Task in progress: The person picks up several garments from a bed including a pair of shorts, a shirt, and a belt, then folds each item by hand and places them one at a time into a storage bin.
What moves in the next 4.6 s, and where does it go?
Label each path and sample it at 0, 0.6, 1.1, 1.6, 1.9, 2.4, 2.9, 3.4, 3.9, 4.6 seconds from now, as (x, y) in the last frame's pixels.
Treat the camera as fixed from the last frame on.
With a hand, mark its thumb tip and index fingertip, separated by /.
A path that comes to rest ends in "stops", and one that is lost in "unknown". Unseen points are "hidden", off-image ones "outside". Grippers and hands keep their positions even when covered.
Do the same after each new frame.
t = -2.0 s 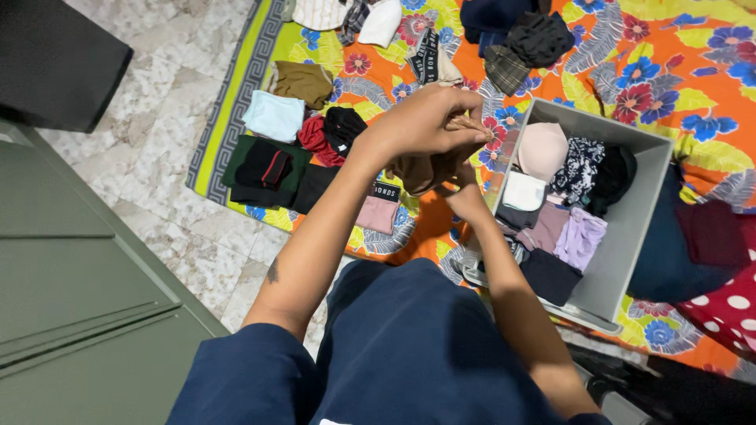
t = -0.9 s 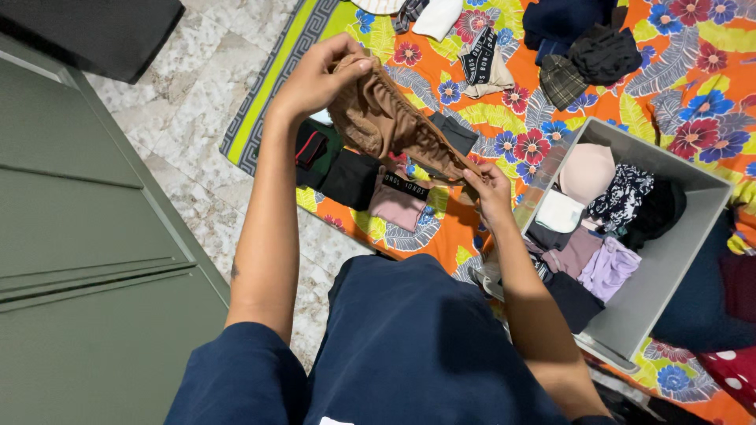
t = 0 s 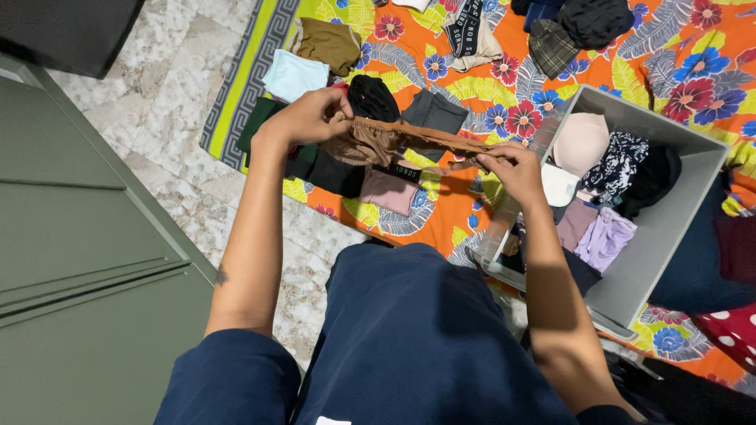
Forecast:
tan brown underwear: (390, 141) (397, 160) (399, 142) (402, 141) (399, 131) (378, 134) (382, 130) (381, 128) (354, 135) (363, 147)
left hand: (347, 126)/(343, 118) (359, 146)/(334, 151) (353, 114)/(338, 112) (345, 98)/(339, 96) (351, 96)/(344, 94) (354, 91)/(351, 70) (357, 82)/(361, 63) (378, 90)/(377, 67) (330, 84)/(332, 63) (360, 88)/(355, 82)
right hand: (482, 160)/(486, 155) (503, 156)/(510, 157) (490, 178)/(503, 173) (484, 189)/(495, 183) (481, 185)/(486, 181) (474, 183)/(475, 175) (409, 199)/(418, 158) (386, 184)/(410, 128) (430, 169)/(428, 154) (428, 197)/(428, 190)

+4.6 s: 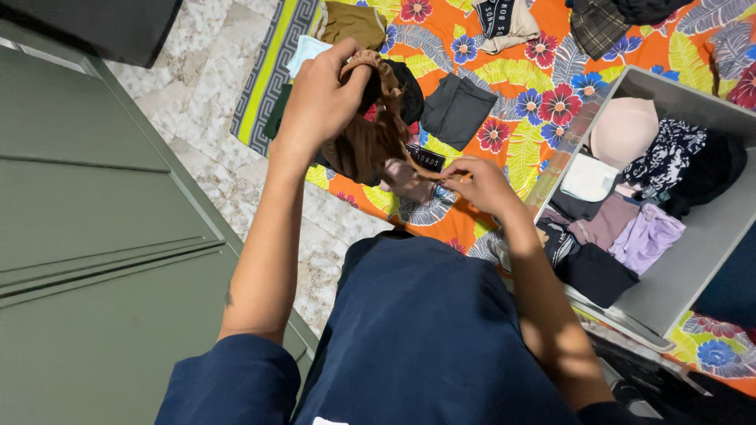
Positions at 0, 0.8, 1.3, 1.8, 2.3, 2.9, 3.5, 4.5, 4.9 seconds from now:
tan brown underwear: (373, 130) (380, 145) (392, 146) (499, 160) (588, 182) (541, 186) (485, 152) (536, 147) (545, 133)
left hand: (365, 66)/(360, 60) (371, 98)/(389, 90) (324, 103)/(332, 95) (439, 158)/(456, 110) (583, 233)/(608, 214) (494, 225)/(519, 203) (498, 143)/(522, 119) (503, 190)/(540, 91) (524, 162)/(557, 104)
right hand: (445, 184)/(446, 176) (451, 138)/(439, 138) (502, 147)/(504, 138) (575, 160)/(569, 147) (634, 149)/(623, 134) (722, 110)/(728, 87) (515, 167)/(508, 151) (532, 192)/(545, 159) (540, 167)/(539, 148)

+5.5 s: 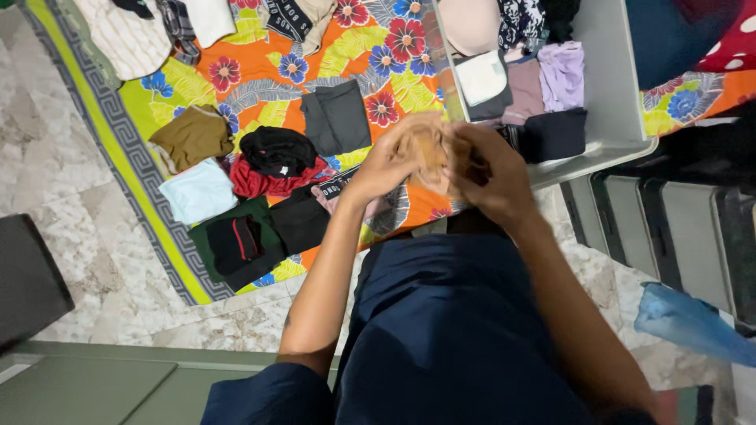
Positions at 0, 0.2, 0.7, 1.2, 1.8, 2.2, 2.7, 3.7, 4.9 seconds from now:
tan brown underwear: (428, 153) (459, 111) (512, 13) (471, 6) (475, 8) (466, 35) stops
beige underwear with black Bonds waistband: (298, 17) (298, 17) (298, 17) (298, 17) (298, 17) (298, 17) (298, 17) (308, 31) (300, 47)
left hand: (422, 161)/(433, 119) (461, 119)/(458, 80) (554, 37)/outside (513, 20)/outside (505, 31)/(499, 23) (436, 36)/(435, 18) (291, 135)/(288, 129) (310, 66)/(304, 57) (311, 6)/(326, 13)
right hand: (449, 176)/(461, 127) (459, 156)/(498, 99) (526, 31)/(519, 24) outside (476, 30)/outside (469, 18)/outside (313, 105)/(308, 99) (322, 33)/(315, 23) outside

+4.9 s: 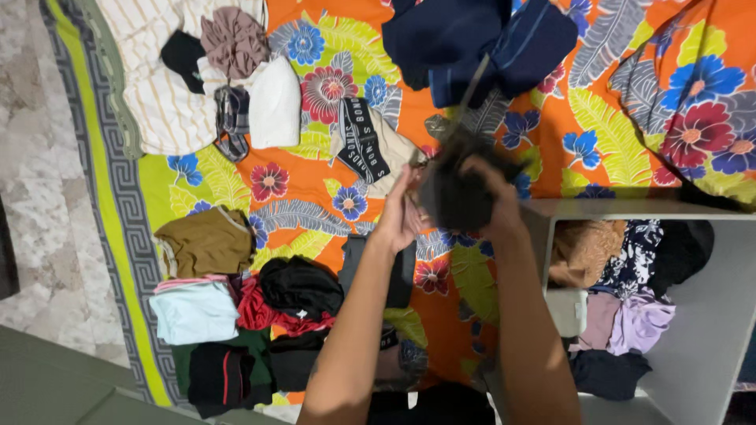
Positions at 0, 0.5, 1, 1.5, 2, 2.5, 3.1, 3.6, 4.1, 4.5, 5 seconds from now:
dark shorts with brown waistband: (463, 183) (404, 255) (414, 419) outside outside outside outside outside outside outside outside
left hand: (409, 174)/(422, 172) (409, 280)/(412, 270) (396, 387)/(402, 352) outside outside outside outside outside outside outside outside
right hand: (485, 173)/(470, 173) (461, 271)/(456, 255) outside outside outside outside/(421, 408) outside outside outside/(612, 419) outside outside

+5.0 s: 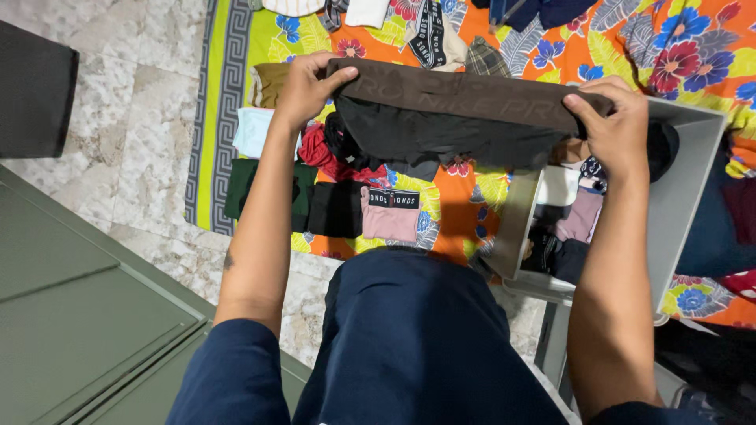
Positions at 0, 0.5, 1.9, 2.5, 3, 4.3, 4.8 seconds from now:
dark shorts with brown waistband: (455, 116) (437, 140) (450, 98) (454, 88) (471, 101) (452, 109) (453, 109)
left hand: (353, 73)/(347, 70) (349, 144)/(346, 140) (384, 123)/(369, 114) (380, 119)/(374, 117) (462, 145)/(462, 140) (430, 149)/(422, 143) (424, 140)/(403, 127)
right hand: (569, 100)/(579, 97) (561, 175)/(559, 170) (388, 61)/(400, 40) (421, 48)/(422, 45) (481, 73)/(485, 55) (454, 62)/(463, 56) (447, 159)/(452, 160)

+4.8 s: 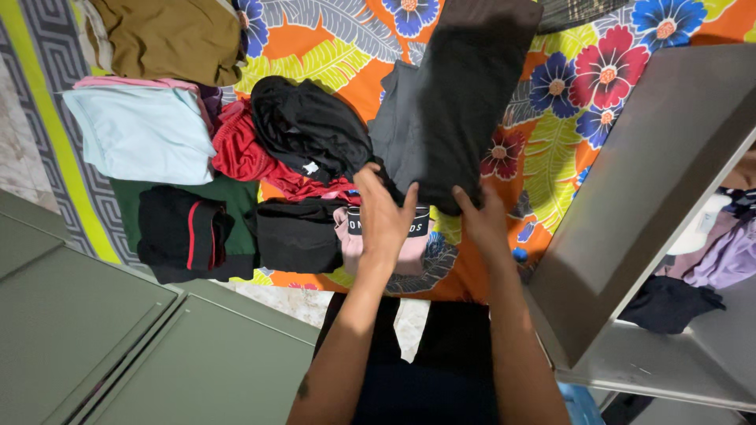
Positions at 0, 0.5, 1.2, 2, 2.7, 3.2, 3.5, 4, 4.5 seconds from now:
dark shorts with brown waistband: (463, 106) (464, 118) (467, 134) (474, 131) (486, 57) (493, 36) (586, 81) (519, 200) (488, 239)
left hand: (415, 184)/(377, 164) (411, 201)/(401, 176) (420, 205)/(431, 202) (428, 228)/(448, 201) (462, 65)/(432, 23) (492, 32)/(454, 16) (565, 100)/(584, 83) (492, 207)/(482, 176) (461, 257)/(442, 222)
right hand: (455, 190)/(462, 180) (472, 196)/(499, 177) (486, 209)/(476, 201) (519, 203)/(500, 189) (512, 71)/(544, 44) (436, 98)/(508, 23) (582, 128)/(578, 89) (571, 226)/(541, 192) (502, 248)/(513, 234)

